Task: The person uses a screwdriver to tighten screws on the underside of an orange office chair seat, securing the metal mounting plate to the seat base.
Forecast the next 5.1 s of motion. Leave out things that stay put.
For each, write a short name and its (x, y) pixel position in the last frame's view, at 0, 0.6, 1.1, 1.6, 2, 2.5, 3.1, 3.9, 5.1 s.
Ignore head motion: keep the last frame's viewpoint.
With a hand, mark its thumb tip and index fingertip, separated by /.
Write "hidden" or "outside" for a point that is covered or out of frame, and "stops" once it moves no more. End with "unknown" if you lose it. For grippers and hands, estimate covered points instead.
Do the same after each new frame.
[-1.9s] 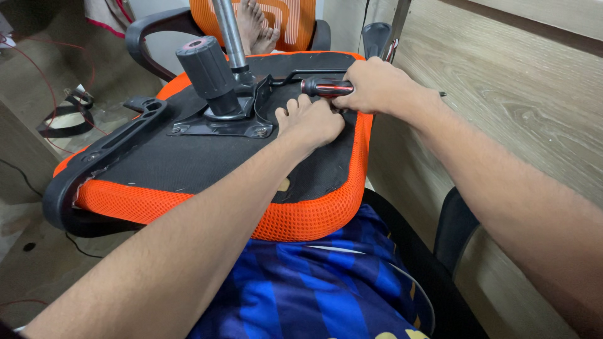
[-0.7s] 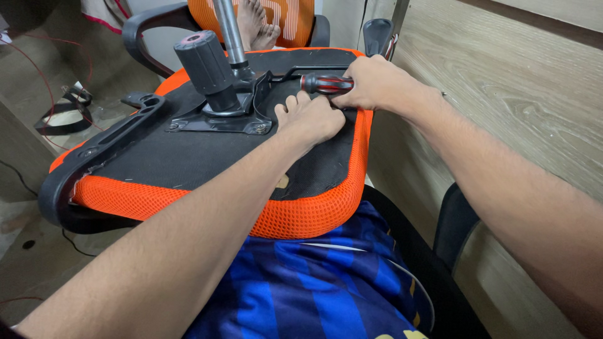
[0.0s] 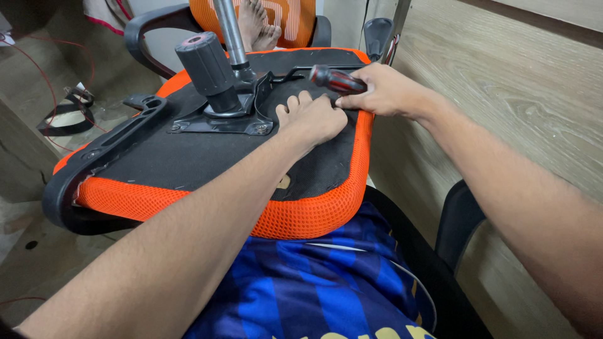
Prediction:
right hand: (341, 105)/(352, 102) (337, 104)/(352, 100) (337, 104)/(347, 94) (338, 106)/(345, 98) (339, 102)/(350, 92) (341, 102)/(345, 91) (342, 103)/(355, 98) (340, 105)/(346, 95) (339, 103)/(354, 94)

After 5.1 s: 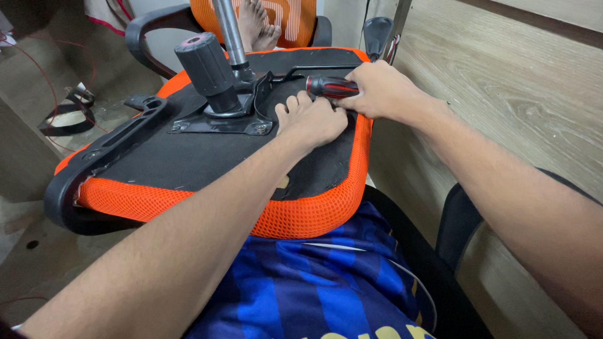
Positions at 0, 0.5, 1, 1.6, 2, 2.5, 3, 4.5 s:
right hand: (339, 104)/(353, 94) (343, 105)/(351, 95) (338, 103)/(349, 91) (332, 102)/(340, 87) (336, 104)/(354, 93) (341, 104)/(353, 100) (338, 105)/(349, 93) (337, 106)/(350, 98)

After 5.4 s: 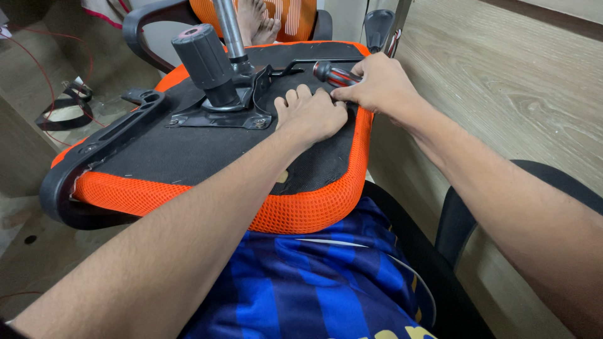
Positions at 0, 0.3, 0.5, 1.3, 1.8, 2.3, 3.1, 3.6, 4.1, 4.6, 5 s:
left hand: (339, 105)/(322, 103) (339, 102)/(322, 102) (340, 103)/(322, 101) (339, 106)/(321, 103) (327, 104)/(333, 96) (326, 108)/(336, 99) (336, 94)/(344, 91) (339, 94)/(334, 89) (347, 89)/(331, 93) (325, 97)/(338, 84) (326, 96)/(335, 88)
right hand: (336, 97)/(355, 94) (337, 96)/(348, 90) (335, 97)/(341, 93) (338, 97)/(342, 91) (336, 95)/(349, 88) (337, 95)/(344, 78) (345, 101)/(355, 81) (344, 98)/(355, 75) (350, 96)/(360, 71) stops

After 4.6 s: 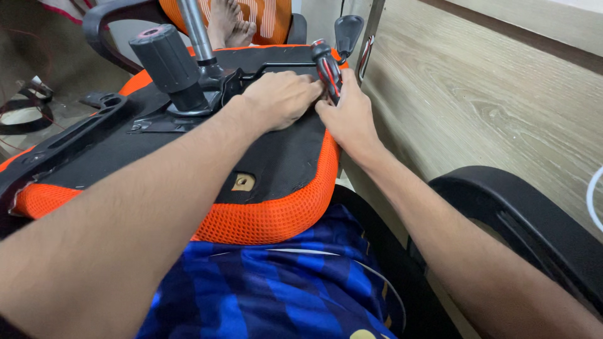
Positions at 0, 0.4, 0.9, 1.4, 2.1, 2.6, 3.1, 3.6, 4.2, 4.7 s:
red and black screwdriver: (334, 91) (333, 91) (331, 88) (322, 86) (299, 66) (302, 88) (318, 110) (325, 115) (319, 95) (325, 94)
orange office chair seat with black underside: (191, 138) (191, 138) (191, 138) (191, 138) (191, 138) (197, 138) (195, 140) (192, 137) (188, 116) (211, 126)
left hand: (299, 102)/(312, 89) (300, 102)/(309, 93) (314, 94)/(303, 99) (283, 77)/(278, 84) (265, 71)/(273, 77) (111, 46)/(112, 51) (218, 97)/(203, 86) (215, 97)/(197, 89) (203, 72)/(165, 62) (276, 138)/(283, 122)
right hand: (323, 100)/(334, 76) (323, 100)/(334, 76) (317, 95)/(332, 82) (306, 100)/(315, 93) (279, 70)/(297, 69) (287, 98)/(298, 91) (309, 120)/(323, 108) (314, 120)/(325, 111) (307, 96)/(315, 85) (304, 102)/(320, 91)

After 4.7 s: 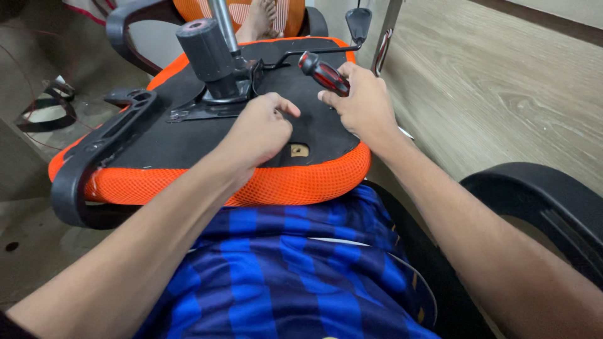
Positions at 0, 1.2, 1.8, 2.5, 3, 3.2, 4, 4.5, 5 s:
red and black screwdriver: (342, 88) (326, 89) (328, 97) (332, 98) (348, 90) (350, 93) (338, 91) (351, 111) (359, 120)
orange office chair seat with black underside: (229, 120) (234, 125) (235, 121) (238, 120) (243, 118) stops
left hand: (292, 132)/(300, 116) (284, 109)/(300, 117) (154, 93)/(177, 86) (114, 121)/(123, 139) (100, 141)/(126, 155) (103, 138)/(130, 158) (126, 47)/(134, 54) (295, 95)/(304, 100) (318, 125)/(323, 129)
right hand: (321, 96)/(337, 85) (311, 104)/(323, 85) (310, 110)/(320, 91) (318, 109)/(328, 94) (331, 106)/(341, 87) (336, 107)/(342, 90) (314, 105)/(324, 87) (329, 130)/(339, 109) (340, 146)/(340, 131)

